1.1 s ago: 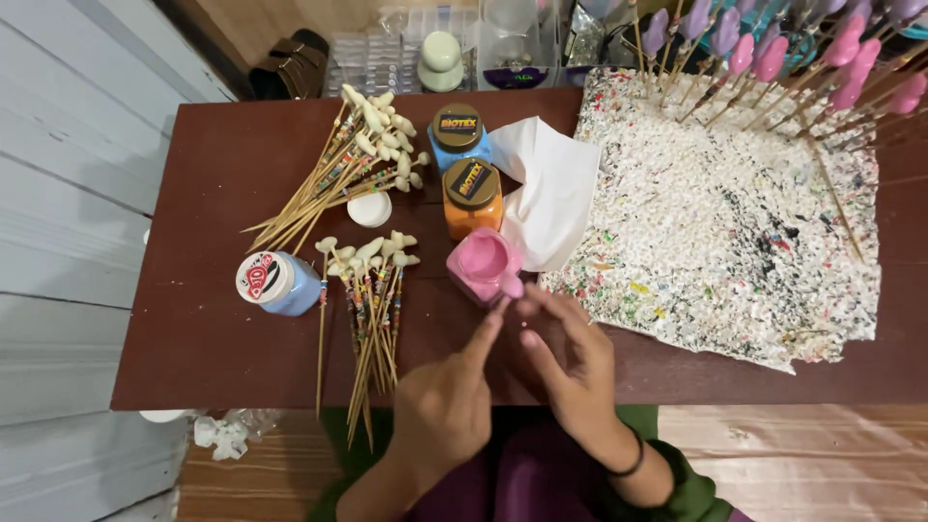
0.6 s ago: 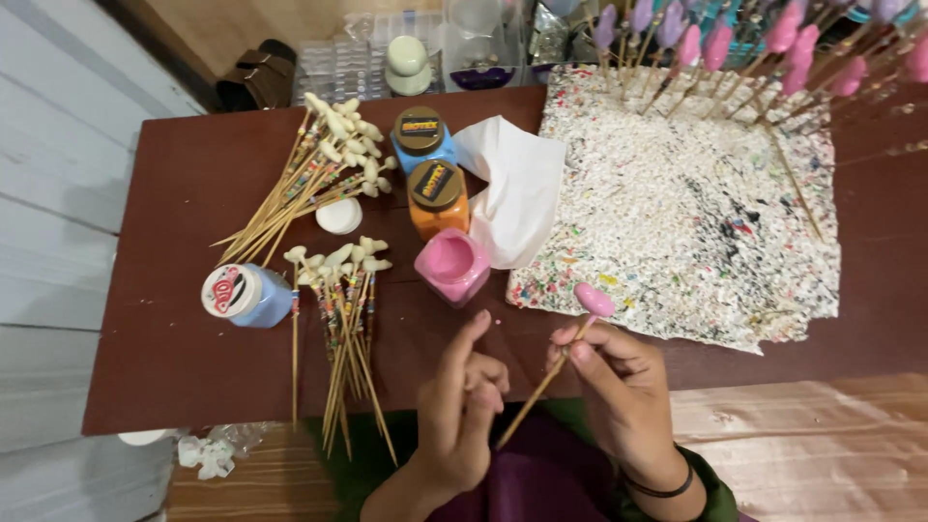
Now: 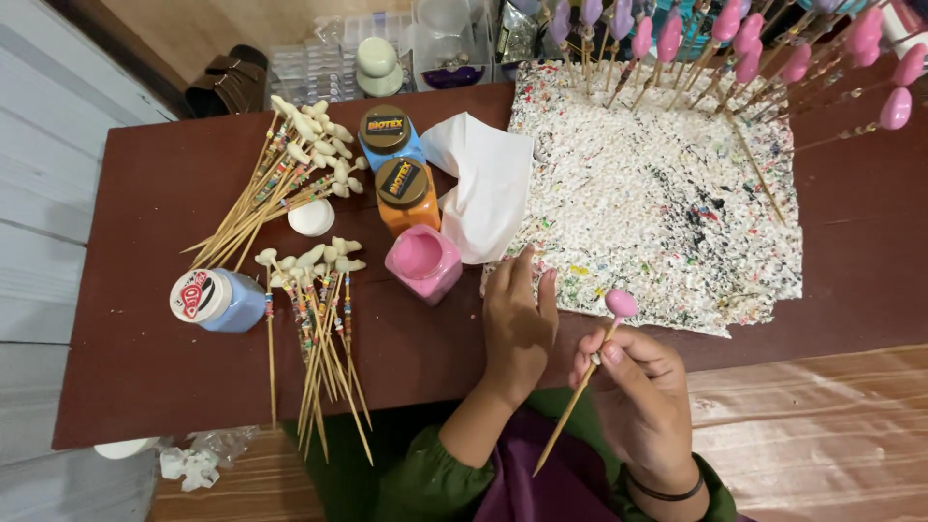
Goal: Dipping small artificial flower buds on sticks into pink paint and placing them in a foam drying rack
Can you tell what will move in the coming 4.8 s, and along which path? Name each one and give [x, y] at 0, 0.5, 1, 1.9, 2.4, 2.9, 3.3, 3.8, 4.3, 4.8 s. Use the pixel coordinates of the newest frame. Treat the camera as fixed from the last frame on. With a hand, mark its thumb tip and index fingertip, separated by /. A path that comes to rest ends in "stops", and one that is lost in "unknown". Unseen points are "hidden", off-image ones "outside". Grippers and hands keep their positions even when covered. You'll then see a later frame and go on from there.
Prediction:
pink flower bud on a wooden stick: [586, 377] [594, 375] [583, 373] [569, 375] [569, 381] [568, 383] [567, 386] [567, 391] [578, 391] [671, 283]
thin orange stick tool: hidden [531, 247] [519, 241] [547, 349] [540, 349] [539, 350] [536, 360] [530, 367] [517, 358] [528, 261]
left hand: [551, 278]/[537, 249] [537, 256]/[538, 248] [525, 260]/[525, 252] [514, 356]/[512, 340] [506, 362]/[503, 345] [505, 365]/[502, 347] [498, 379]/[500, 357] [491, 390]/[493, 366] [484, 389]/[494, 380] [528, 290]/[534, 271]
right hand: [609, 351]/[588, 347] [617, 348]/[595, 344] [604, 341]/[581, 338] [586, 350]/[566, 339] [582, 357]/[561, 348] [580, 362]/[562, 353] [578, 362]/[557, 358] [575, 362]/[552, 358] [585, 347]/[562, 351] [689, 279]/[687, 268]

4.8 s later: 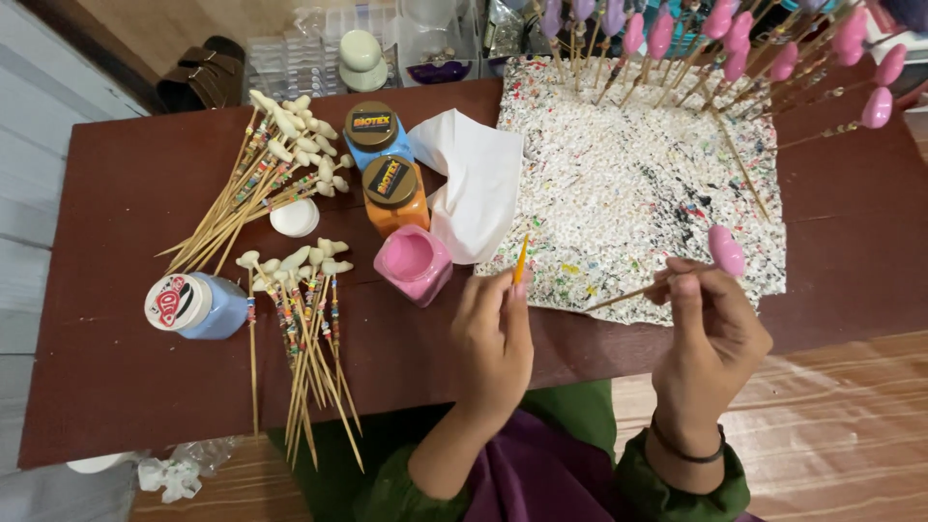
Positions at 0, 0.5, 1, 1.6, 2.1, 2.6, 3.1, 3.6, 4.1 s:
pink flower bud on a wooden stick: [664, 284] [680, 282] [675, 284] [679, 275] [710, 244] [813, 159] [813, 126] [793, 136] [786, 135]
thin orange stick tool: [521, 262] [502, 253] [507, 259] [502, 262] [493, 258] stops
left hand: [522, 291]/[527, 273] [506, 272]/[511, 254] [511, 275]/[517, 260] [512, 285]/[504, 260] [673, 261]/[689, 251] [735, 210]/[747, 187] [710, 231]/[706, 214] [733, 193]/[743, 171] [746, 169]/[770, 137]
right hand: [682, 280]/[679, 269] [703, 277]/[697, 270] [702, 279]/[699, 268] [698, 270]/[694, 263] [715, 226]/[717, 231] [802, 156]/[808, 151] [809, 129]/[813, 120] [785, 140]/[791, 132] [776, 137]/[785, 132]

